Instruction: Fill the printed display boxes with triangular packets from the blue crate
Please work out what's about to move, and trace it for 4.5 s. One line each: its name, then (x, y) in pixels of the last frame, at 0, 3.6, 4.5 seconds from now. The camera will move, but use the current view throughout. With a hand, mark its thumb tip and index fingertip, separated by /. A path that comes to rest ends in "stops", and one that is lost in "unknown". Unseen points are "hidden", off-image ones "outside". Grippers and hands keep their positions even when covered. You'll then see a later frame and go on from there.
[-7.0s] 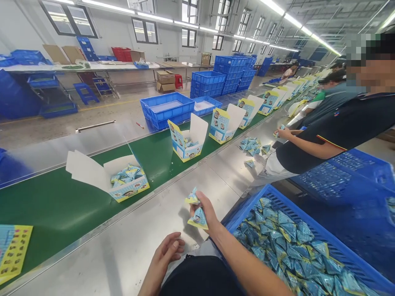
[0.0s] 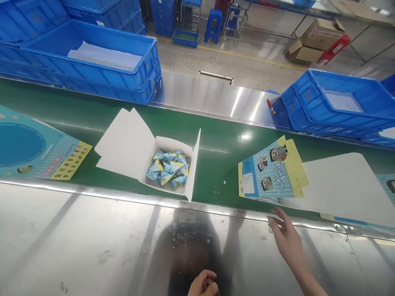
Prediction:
right hand: (269, 217)/(273, 208) outside outside

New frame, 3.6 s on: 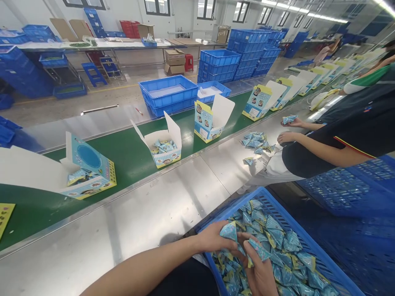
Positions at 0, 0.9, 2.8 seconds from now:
bunch of blue-yellow triangular packets: (230, 233) (151, 207) (163, 146)
bunch of blue-yellow triangular packets: (257, 252) (192, 186) (172, 140)
left hand: (242, 248)/(234, 235) (153, 202)/(152, 205) (163, 138)/(165, 150)
right hand: (246, 239)/(243, 237) (183, 186)/(185, 178) (174, 137)/(171, 143)

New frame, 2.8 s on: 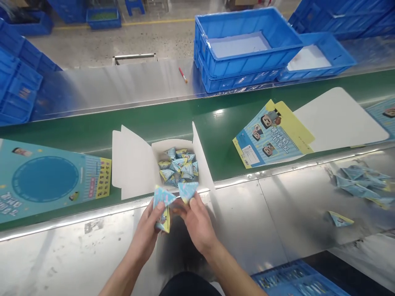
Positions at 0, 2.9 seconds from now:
left hand: (164, 200)/(168, 200) outside
right hand: (192, 199)/(184, 193) outside

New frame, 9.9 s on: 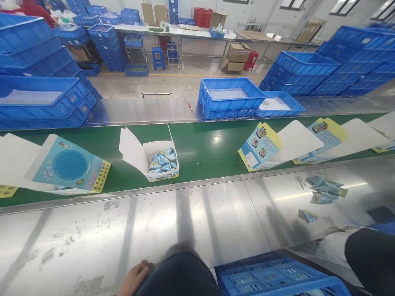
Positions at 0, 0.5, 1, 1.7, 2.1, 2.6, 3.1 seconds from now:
blue-yellow triangular packet: hidden hidden outside (208, 247) (188, 234) (192, 228) (243, 210)
blue-yellow triangular packet: hidden hidden outside (234, 253) (258, 246) (301, 229) (318, 209)

